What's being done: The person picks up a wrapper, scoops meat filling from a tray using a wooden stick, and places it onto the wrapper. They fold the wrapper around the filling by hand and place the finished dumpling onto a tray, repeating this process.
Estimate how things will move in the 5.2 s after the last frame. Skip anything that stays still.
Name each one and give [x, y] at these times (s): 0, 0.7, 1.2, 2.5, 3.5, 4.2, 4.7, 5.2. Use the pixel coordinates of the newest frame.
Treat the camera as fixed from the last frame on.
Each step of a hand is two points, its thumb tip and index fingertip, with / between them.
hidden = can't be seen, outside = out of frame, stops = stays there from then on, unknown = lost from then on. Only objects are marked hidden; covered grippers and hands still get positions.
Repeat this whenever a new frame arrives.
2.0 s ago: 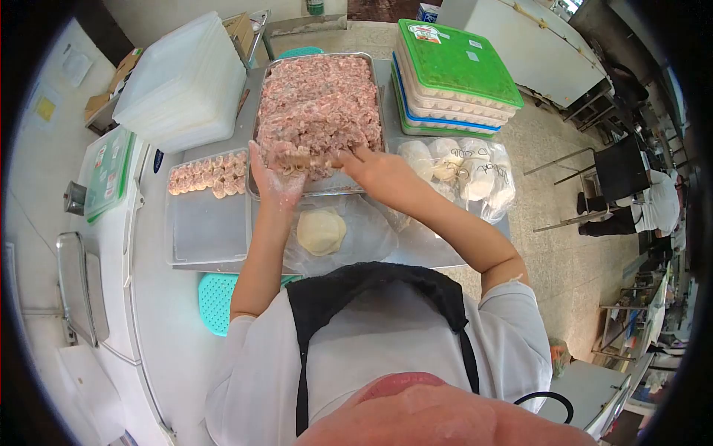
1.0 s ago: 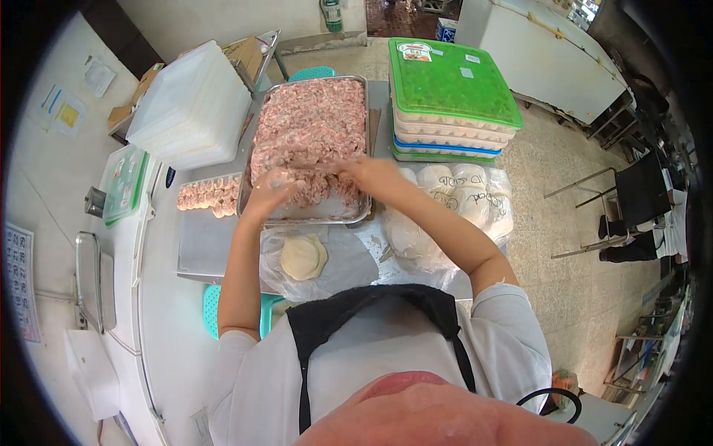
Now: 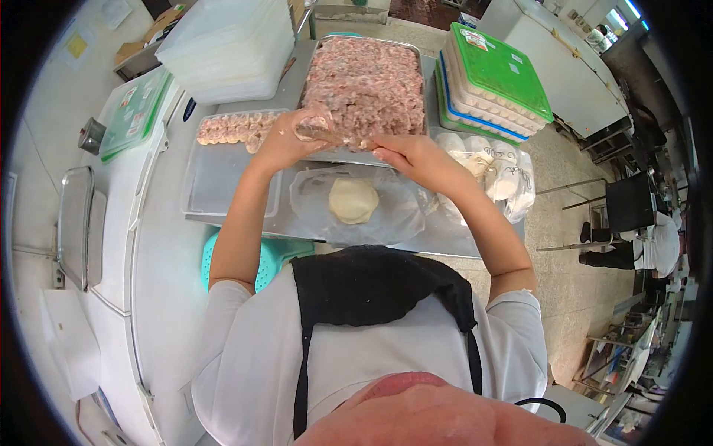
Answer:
wooden spreading stick: [348, 139] [353, 160] [410, 146] [416, 149] [407, 149] [409, 148] [404, 153] [393, 157]
meat dumpling in round wrapper: [313, 126] [231, 151] [243, 143] stops
round dumpling wrapper: hidden hidden hidden [342, 169] [301, 164] [312, 170] [309, 162] [303, 154]
left hand: [330, 140]/[323, 113] [236, 157]/[225, 136] [248, 152]/[242, 125] [331, 160]/[334, 152] [292, 150]/[300, 148] [308, 157]/[313, 156] [306, 149]/[311, 146] [298, 140]/[306, 137]
right hand: [380, 151]/[374, 137] [371, 177]/[375, 171] [428, 148]/[439, 153] [429, 143]/[429, 144] [423, 133]/[425, 135] [420, 142]/[421, 143] [419, 145]/[420, 147] [413, 156]/[415, 156]

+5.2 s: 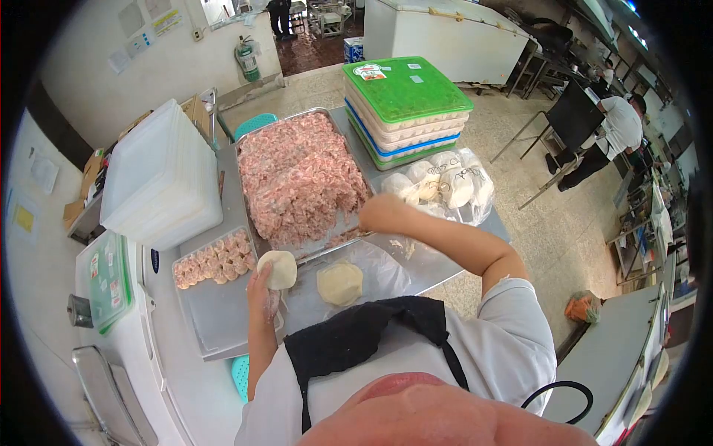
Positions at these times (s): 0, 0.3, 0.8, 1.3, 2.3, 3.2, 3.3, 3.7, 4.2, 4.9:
wooden spreading stick: [354, 232] [345, 237] [305, 219] [342, 221] [344, 220] [355, 218] [360, 219] [375, 121] [337, 214] [368, 218]
round dumpling wrapper: [277, 270] [273, 273] [283, 241] [274, 239] [306, 239] [331, 237] [330, 240] [320, 242] [302, 251] [337, 236]
left hand: [267, 260]/[272, 253] [265, 265]/[267, 258] [257, 232]/[270, 219] [237, 236]/[257, 218] [271, 229]/[291, 213] [296, 229]/[314, 214] [295, 232]/[314, 217] [285, 236]/[305, 220] [265, 245]/[288, 228] [302, 224]/[324, 211]
right hand: [370, 222]/[372, 220] [367, 229]/[371, 228] [321, 222]/[321, 225] [353, 218]/[361, 214] [362, 221]/[354, 213] [382, 218]/[370, 215] [382, 217]/[370, 214] [388, 126]/[367, 130] [356, 216]/[345, 216] [388, 221]/[377, 221]

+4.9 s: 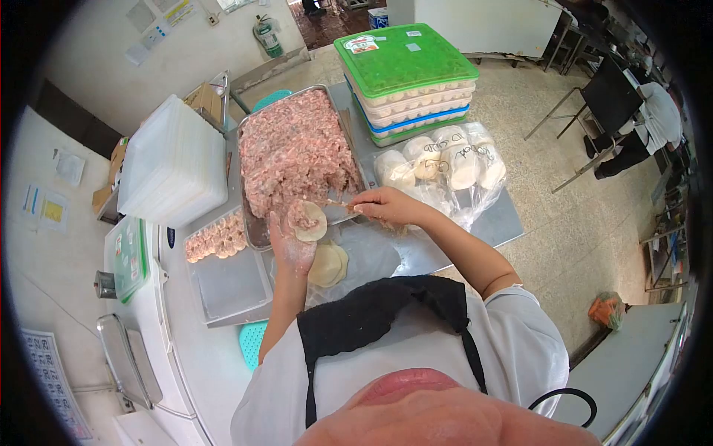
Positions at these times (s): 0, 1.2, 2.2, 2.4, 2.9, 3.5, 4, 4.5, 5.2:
wooden spreading stick: [336, 203] [330, 214] [298, 205] [276, 210] [283, 233] [322, 200] [320, 188] [311, 193] [314, 178]
round dumpling wrapper: [308, 221] [300, 218] [237, 262] [233, 267] [235, 264] [273, 215] [282, 201] stops
left hand: [269, 210]/[297, 195] [259, 213]/[291, 196] [220, 257]/[226, 246] [213, 265]/[220, 251] [213, 258]/[221, 246] [240, 205]/[265, 189] [252, 186]/[273, 173] [308, 202]/[299, 178] [299, 203]/[287, 187]
right hand: [357, 206]/[349, 205] [357, 212]/[350, 205] [297, 200]/[305, 196] [292, 209]/[295, 208] [295, 222]/[307, 221] [340, 204]/[335, 195] [340, 189]/[337, 183] [349, 188]/[335, 184] [351, 174]/[342, 170]

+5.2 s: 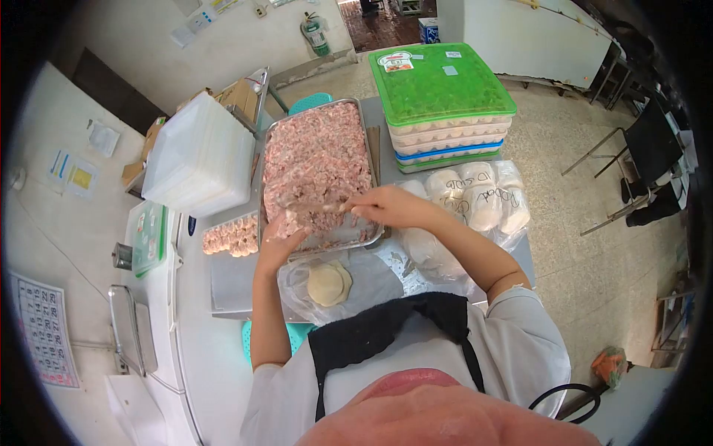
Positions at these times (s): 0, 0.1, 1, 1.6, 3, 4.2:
wooden spreading stick: [323, 206] [314, 231] [248, 261] [225, 273] [327, 220] [323, 241]
round dumpling wrapper: [292, 222] [290, 231] [240, 253] [211, 267] [223, 254] [223, 254]
left hand: [305, 227]/[298, 209] [312, 233]/[306, 211] [247, 268]/[242, 246] [215, 284]/[215, 263] [281, 268]/[282, 260] [290, 271]/[290, 267]
right hand: [359, 208]/[353, 201] [349, 231]/[340, 223] [269, 270]/[267, 256] [239, 284]/[241, 272] [347, 220]/[335, 210] [335, 234]/[330, 234]

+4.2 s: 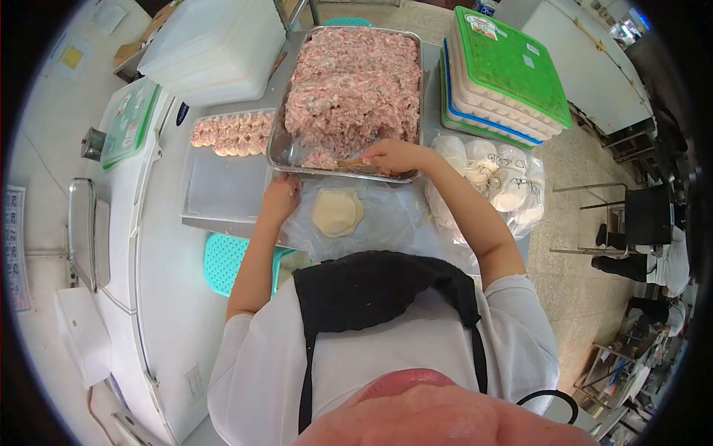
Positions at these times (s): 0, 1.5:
wooden spreading stick: [352, 164] [375, 163]
left hand: [295, 187]/[297, 183] [340, 213]/[341, 203]
right hand: [370, 161]/[361, 159] [395, 159]/[401, 158]

